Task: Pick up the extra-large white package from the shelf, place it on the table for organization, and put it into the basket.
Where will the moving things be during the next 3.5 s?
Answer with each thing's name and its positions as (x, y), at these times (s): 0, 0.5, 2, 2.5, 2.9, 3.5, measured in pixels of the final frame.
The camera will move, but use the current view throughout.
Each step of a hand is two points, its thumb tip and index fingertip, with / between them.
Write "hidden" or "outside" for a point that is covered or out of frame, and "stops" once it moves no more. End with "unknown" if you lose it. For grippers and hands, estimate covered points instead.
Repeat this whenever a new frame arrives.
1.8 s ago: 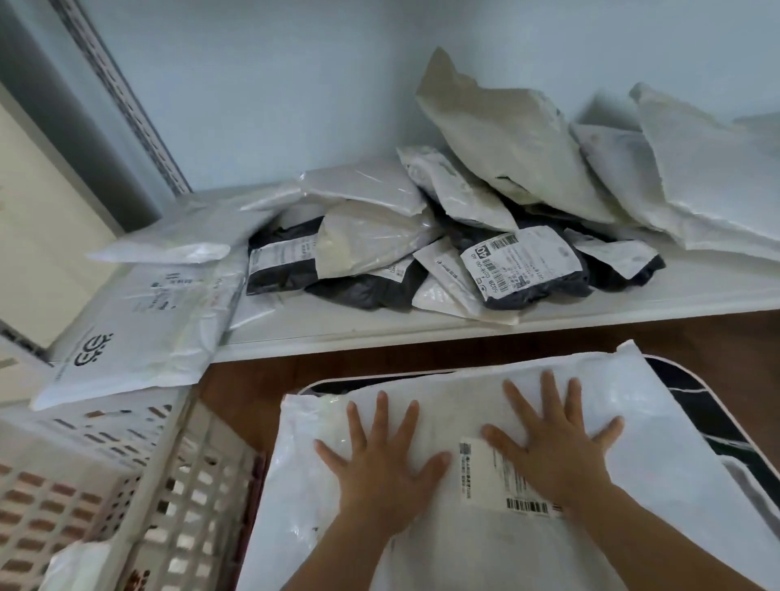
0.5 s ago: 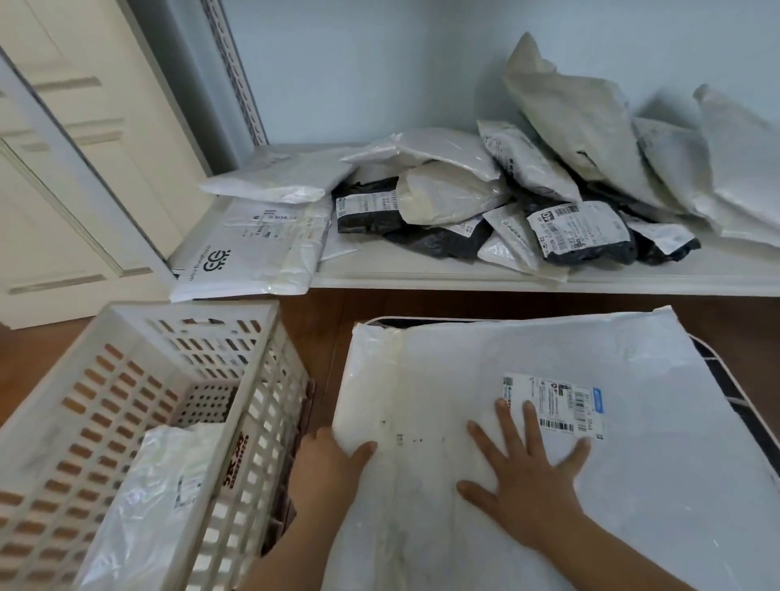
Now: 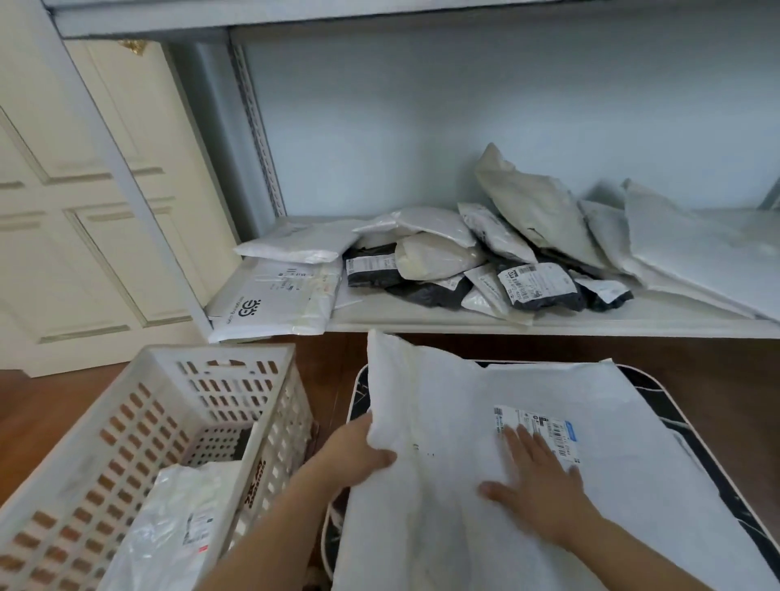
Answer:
extra-large white mailer with blue-marked label: (524, 481) (525, 503) (134, 462) (153, 494) (186, 483) (201, 491)
left hand: (396, 453)/(393, 423) (363, 356)/(386, 321) (48, 584)/(52, 562) (105, 576)/(108, 580) outside (113, 546)/(121, 551)
right hand: (474, 476)/(504, 420) (536, 282)/(538, 273) (259, 434)/(256, 448) (199, 409)/(186, 406) (239, 418)/(244, 409) (252, 417)/(250, 415)

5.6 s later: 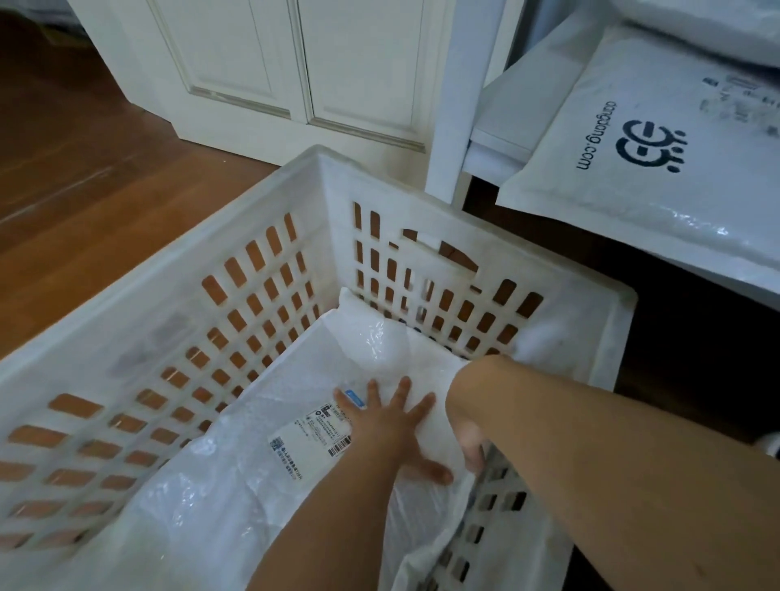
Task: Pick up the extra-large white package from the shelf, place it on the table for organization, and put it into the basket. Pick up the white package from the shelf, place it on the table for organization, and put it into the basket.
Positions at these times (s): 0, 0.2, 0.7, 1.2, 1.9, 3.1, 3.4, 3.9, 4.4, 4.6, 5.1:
extra-large white mailer with blue-marked label: (299, 469) (293, 468) (288, 469) (281, 408) stops
white dangdang.com mailer: (676, 152) (676, 152) (676, 152) (676, 152) (689, 135) outside outside outside outside outside outside
left hand: (450, 475)/(433, 387) (454, 445)/(438, 385) (434, 518)/(429, 451) (637, 417)/(587, 347) outside outside unknown
right hand: (475, 440)/(463, 397) (459, 447)/(448, 402) (456, 457)/(449, 401) outside unknown

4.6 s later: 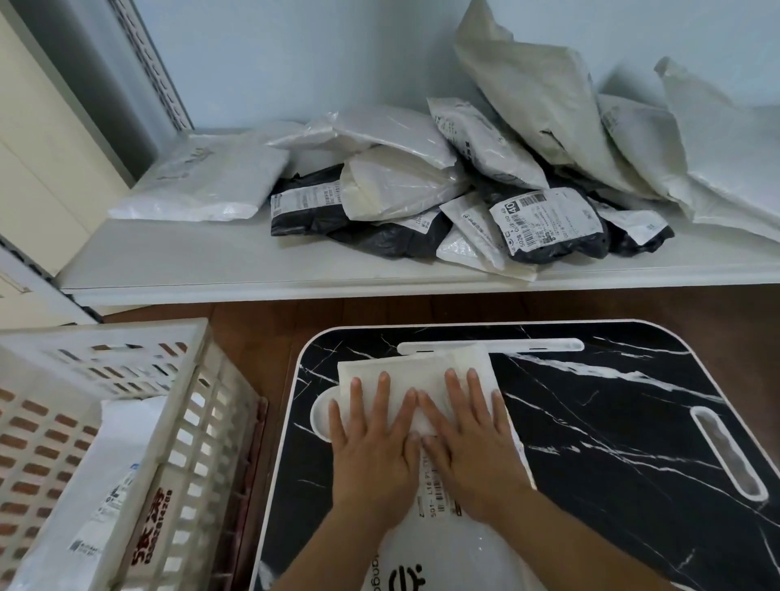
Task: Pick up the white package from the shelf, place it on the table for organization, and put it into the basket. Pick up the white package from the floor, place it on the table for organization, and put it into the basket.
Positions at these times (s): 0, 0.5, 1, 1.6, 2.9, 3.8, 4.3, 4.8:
white dangdang.com mailer: (433, 475) (431, 474) (434, 503) (421, 504) (149, 451) (111, 456) stops
small white mailer: hidden hidden hidden hidden (310, 489) (310, 489) (306, 475) (303, 463)
left hand: (412, 432)/(407, 393) (411, 430)/(406, 395) (436, 572)/(413, 502) (366, 473)/(333, 445) (144, 480)/(142, 491) (193, 339)/(196, 328) unknown
right hand: (427, 431)/(427, 388) (426, 430)/(424, 398) outside/(450, 510) (455, 457)/(496, 404) (245, 397)/(261, 386) (256, 368)/(266, 362) (319, 380)/(335, 361) (318, 380)/(336, 361)

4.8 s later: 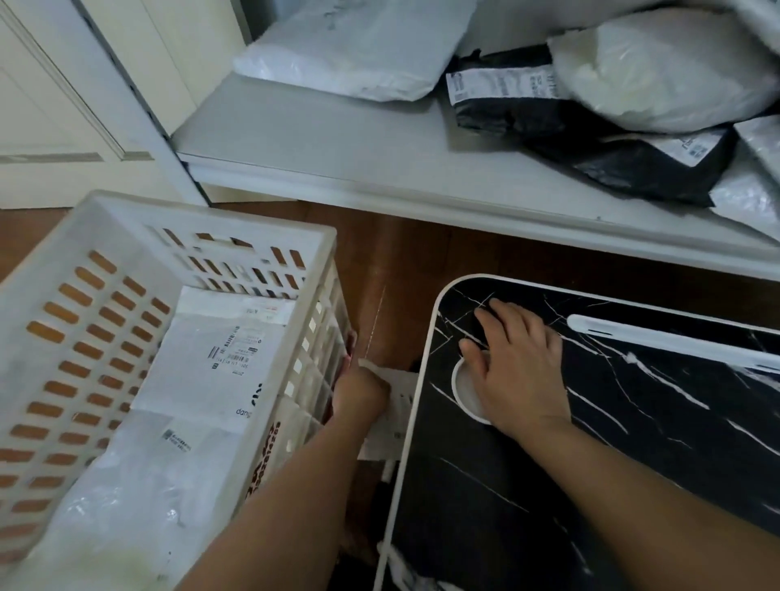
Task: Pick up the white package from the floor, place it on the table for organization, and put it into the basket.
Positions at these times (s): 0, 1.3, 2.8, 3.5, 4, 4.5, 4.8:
small white mailer: (388, 412) (605, 494) (584, 494) (574, 485) (596, 482) (332, 281) (158, 328)
left hand: (381, 383)/(376, 385) (649, 512)/(622, 430) (645, 498)/(620, 428) (601, 529)/(598, 446) (578, 505)/(556, 435) (294, 276)/(292, 272) (112, 342)/(124, 337)
right hand: (467, 339)/(480, 318) (758, 483)/(752, 439) (640, 485)/(630, 438) (605, 558)/(601, 496) (618, 515)/(668, 457) (367, 294)/(362, 224) (169, 348)/(179, 292)

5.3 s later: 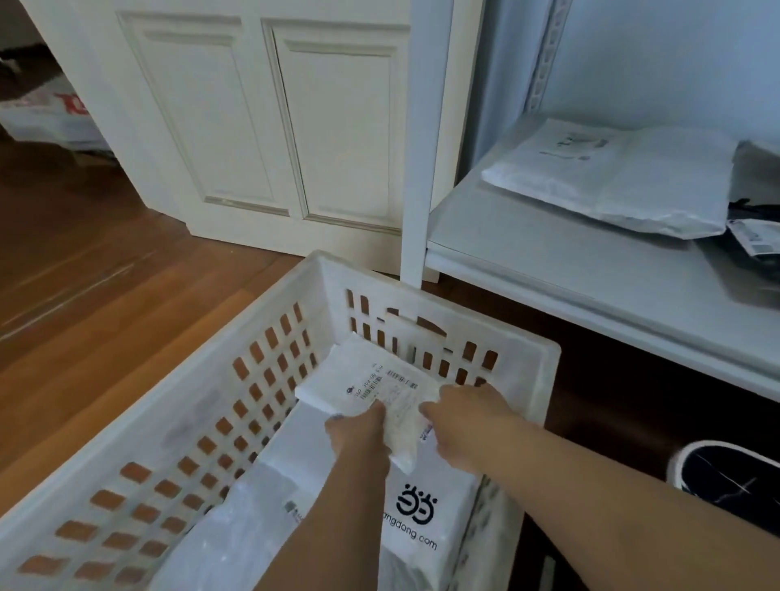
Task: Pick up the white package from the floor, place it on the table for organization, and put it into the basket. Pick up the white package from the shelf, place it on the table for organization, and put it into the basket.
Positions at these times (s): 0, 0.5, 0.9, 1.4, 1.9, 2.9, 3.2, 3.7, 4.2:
small white mailer: (372, 392) (368, 419) (365, 419) (370, 406) stops
glossy white mailer with yellow-marked label: (762, 165) (762, 165) (762, 165) (762, 165) (762, 165) (769, 207) (760, 195) (773, 503) outside
left hand: (386, 406)/(362, 413) (457, 481)/(433, 428) (445, 460)/(424, 423) (578, 347)/(545, 321) outside outside outside unknown
right hand: (443, 427)/(428, 410) (449, 447)/(446, 430) (421, 392)/(412, 377) (660, 443)/(641, 374) outside outside unknown

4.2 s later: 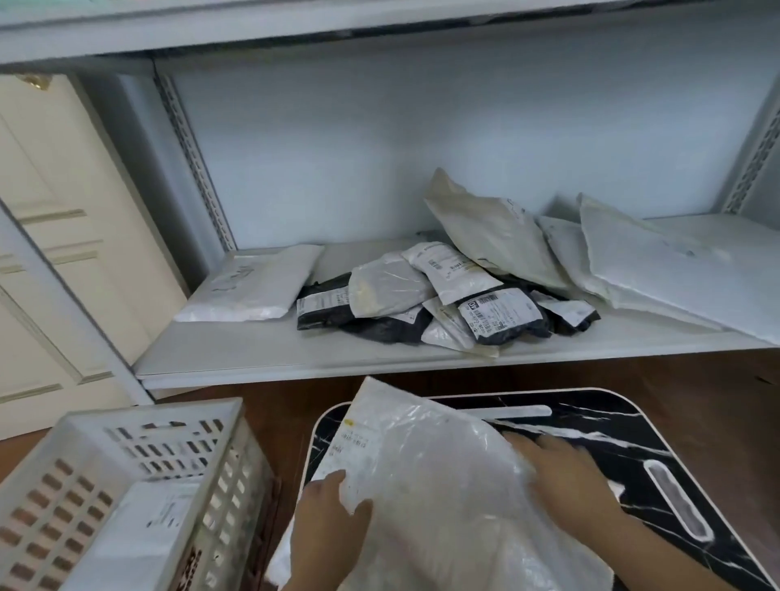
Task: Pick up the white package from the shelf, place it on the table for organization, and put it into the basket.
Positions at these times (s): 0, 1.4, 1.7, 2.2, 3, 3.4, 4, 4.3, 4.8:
glossy white mailer with yellow-marked label: (439, 500) (448, 521) (449, 515) (449, 515) (444, 559) (440, 562) (437, 556) stops
left hand: (370, 487)/(342, 456) (425, 497)/(418, 467) (428, 503)/(420, 466) (429, 499)/(421, 469) outside/(427, 544) (436, 578)/(427, 544) (481, 526)/(475, 495) (479, 531)/(474, 494) (465, 528)/(454, 480)
right hand: (524, 469)/(501, 433) (438, 494)/(450, 471) (438, 501)/(451, 472) (438, 503)/(449, 474) (443, 585)/(452, 555) (445, 589)/(451, 550) (495, 506)/(503, 487) (493, 511)/(496, 483) (487, 513)/(489, 490)

